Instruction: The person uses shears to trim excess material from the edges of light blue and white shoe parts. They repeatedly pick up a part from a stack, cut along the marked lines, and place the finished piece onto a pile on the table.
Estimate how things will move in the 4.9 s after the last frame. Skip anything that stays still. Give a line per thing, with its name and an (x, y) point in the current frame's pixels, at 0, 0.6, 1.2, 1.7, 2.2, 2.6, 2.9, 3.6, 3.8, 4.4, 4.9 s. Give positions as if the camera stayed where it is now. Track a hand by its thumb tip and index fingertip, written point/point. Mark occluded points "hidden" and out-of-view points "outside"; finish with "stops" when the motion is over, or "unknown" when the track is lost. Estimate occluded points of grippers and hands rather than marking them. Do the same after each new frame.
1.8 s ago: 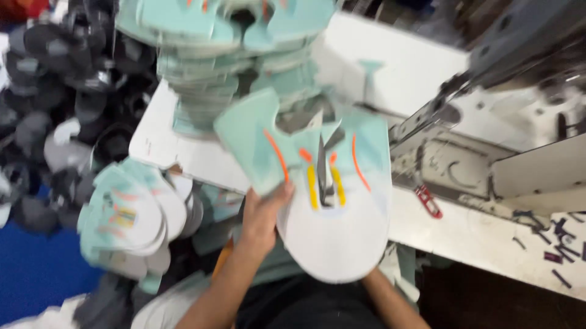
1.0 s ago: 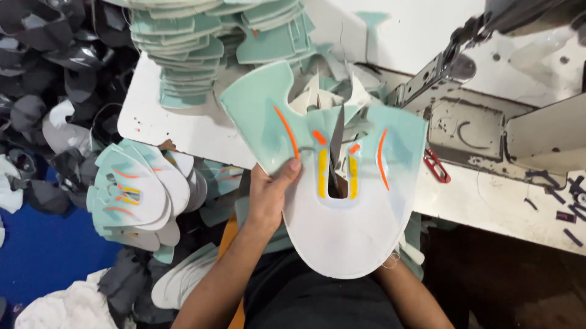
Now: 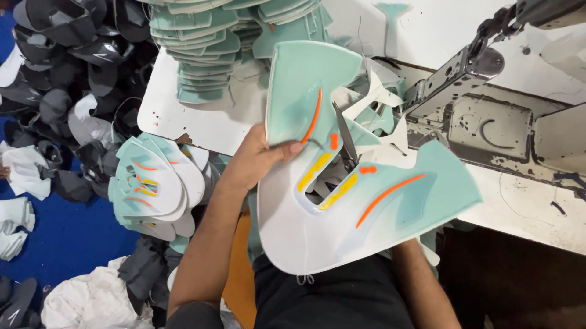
large black-handled shears: (349, 151) (347, 163) (353, 164) (356, 158) (359, 155) (349, 204) (362, 234) (345, 155) (350, 163) (348, 174) (348, 173)
mint and white shoe upper: (328, 183) (337, 181) (23, 167) (142, 193) stops
mint and white shoe upper: hidden hidden hidden hidden outside (253, 56) (279, 79) (302, 103) (308, 108) (324, 113) (330, 115)
left hand: (300, 146)/(300, 140) (310, 149)/(309, 144) outside (60, 155)/(34, 150) outside (243, 117)/(215, 82) (261, 131)/(239, 99) (280, 140)/(268, 109) (288, 146)/(279, 119) (288, 136)/(281, 121) (287, 126)/(282, 109)
right hand: (374, 222)/(376, 205) (351, 190)/(355, 170) (341, 187)/(345, 202) (346, 179)/(345, 193) (347, 184)/(346, 197) (333, 194)/(337, 208) (334, 221)/(320, 204) (329, 206)/(329, 188) (332, 203)/(332, 193) (344, 205)/(337, 188) (353, 213)/(352, 214)

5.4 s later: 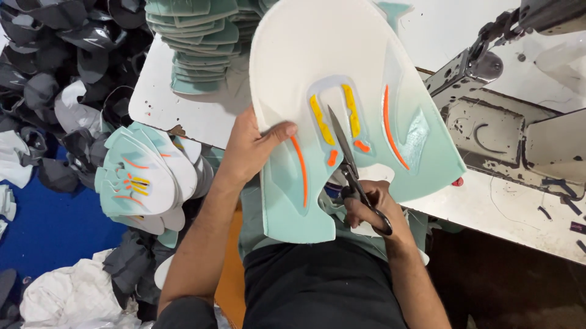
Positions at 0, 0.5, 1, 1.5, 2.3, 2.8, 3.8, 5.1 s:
large black-handled shears: (349, 169) (336, 174) (345, 169) (346, 169) (343, 139) (329, 120) (324, 127) (338, 130)
mint and white shoe upper: (336, 115) (331, 118) (342, 131) (343, 134) (351, 143) (350, 128) (345, 129) (330, 119)
left hand: (294, 127)/(290, 111) (287, 107)/(277, 86) (301, 121)/(292, 103) (306, 106)/(300, 82) (290, 132)/(288, 110) (283, 151)/(280, 129) (275, 153)/(270, 129) (292, 130)/(291, 111)
right hand: (348, 203)/(350, 208) (340, 209)/(320, 201) (335, 199)/(334, 204) (333, 197)/(334, 203) (334, 194)/(333, 170) (313, 196)/(311, 178) (318, 198)/(323, 210) (333, 200)/(330, 189)

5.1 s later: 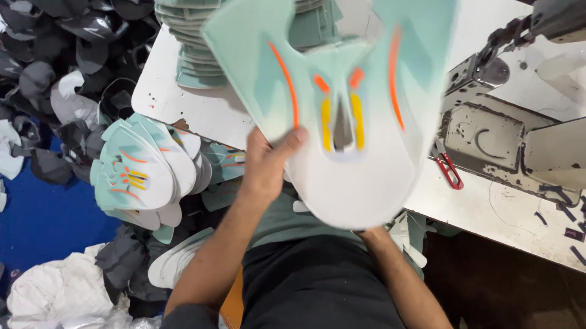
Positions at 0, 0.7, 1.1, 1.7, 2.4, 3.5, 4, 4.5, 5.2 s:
large black-handled shears: (342, 133) (346, 139) (346, 141) (355, 151) (346, 141) (337, 159) (359, 148) (377, 159) (365, 156)
mint and white shoe upper: (342, 123) (352, 140) (354, 145) (359, 158) (329, 176) (186, 111) (152, 174) stops
left hand: (303, 133)/(301, 114) (314, 150)/(314, 132) (317, 152)/(317, 134) (322, 161)/(323, 146) (298, 148)/(300, 128) (119, 130)/(64, 117) (115, 158)/(72, 168) outside outside
right hand: (336, 202)/(333, 192) (360, 203)/(355, 194) (364, 204)/(359, 194) (368, 196)/(360, 185) (370, 194)/(369, 173) (328, 189)/(332, 196) (343, 174)/(340, 189) (363, 179)/(359, 196) (352, 179)/(347, 195)

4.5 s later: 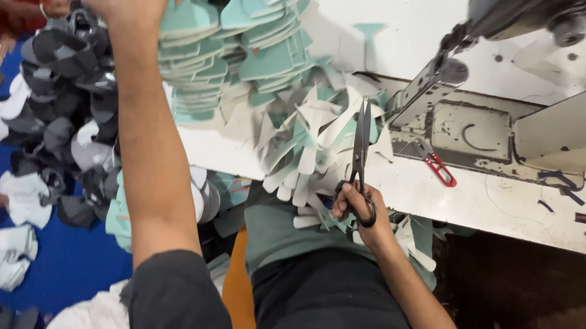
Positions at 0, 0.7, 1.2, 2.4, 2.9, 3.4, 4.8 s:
large black-handled shears: (358, 163) (347, 162) (334, 175) (333, 170) (329, 175) (329, 178) (323, 181)
mint and white shoe upper: hidden (192, 21) (246, 92) (291, 109) (308, 122) (313, 129) (314, 147)
left hand: (170, 1)/outside (180, 9)/outside (248, 142)/(239, 124) (270, 146)/(269, 131) (274, 144)/(276, 137) (278, 149)/(281, 138) (276, 146)/(265, 128)
right hand: (347, 184)/(346, 201) (337, 184)/(335, 201) (322, 217)/(309, 197) (331, 201)/(335, 210) (338, 214)/(334, 218) (334, 212)/(329, 212) (314, 211)/(316, 211)

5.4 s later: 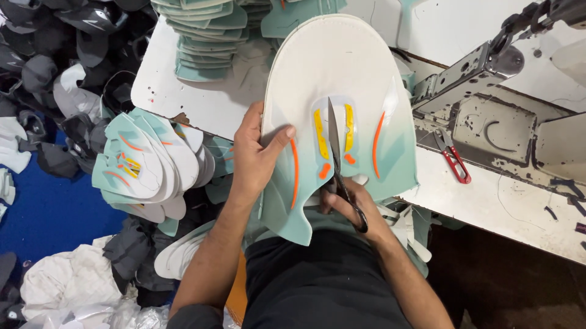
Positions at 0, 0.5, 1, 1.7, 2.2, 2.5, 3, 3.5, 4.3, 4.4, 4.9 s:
large black-handled shears: (336, 166) (340, 163) (338, 152) (341, 145) (339, 116) (334, 115) (337, 119) (340, 127) (345, 126) (341, 122) (343, 129)
mint and white shoe upper: (335, 131) (337, 128) (341, 138) (346, 147) (359, 128) (357, 122) (363, 121) (365, 120) (345, 115) (344, 112) (349, 125)
left hand: (293, 127)/(284, 107) (292, 112)/(286, 84) (292, 127)/(285, 107) (305, 134)/(300, 107) (303, 138)/(296, 112) (288, 129)/(286, 105) (302, 149)/(296, 125) (306, 143)/(297, 112) (312, 133)/(306, 112) (309, 134)/(306, 115) (307, 137)/(306, 120)
right hand: (330, 199)/(325, 199) (334, 195)/(327, 199) (331, 197)/(324, 191) (330, 198)/(326, 174) (336, 199)/(335, 173) (335, 199)/(334, 182) (332, 193)/(325, 196) (331, 196)/(325, 197) (338, 197)/(340, 177) (338, 197)/(338, 178) (347, 191)/(351, 172)

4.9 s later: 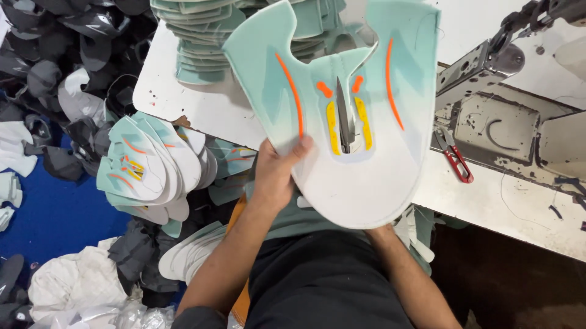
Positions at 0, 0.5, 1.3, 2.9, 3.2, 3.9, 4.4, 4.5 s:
large black-handled shears: (344, 130) (350, 136) (347, 136) (342, 159) (350, 159) (333, 149) (343, 141) (358, 150)
mint and white shoe upper: (349, 126) (352, 149) (327, 176) (154, 171) stops
mint and white shoe upper: hidden hidden hidden outside outside (288, 68) (299, 77) (319, 91)
right hand: (348, 192)/(352, 172) (354, 193)/(355, 177) (357, 185)/(357, 168) (334, 188)/(334, 197) (338, 188)/(337, 197) (327, 213)/(320, 195) (336, 199)/(337, 181) (338, 202)/(335, 183)

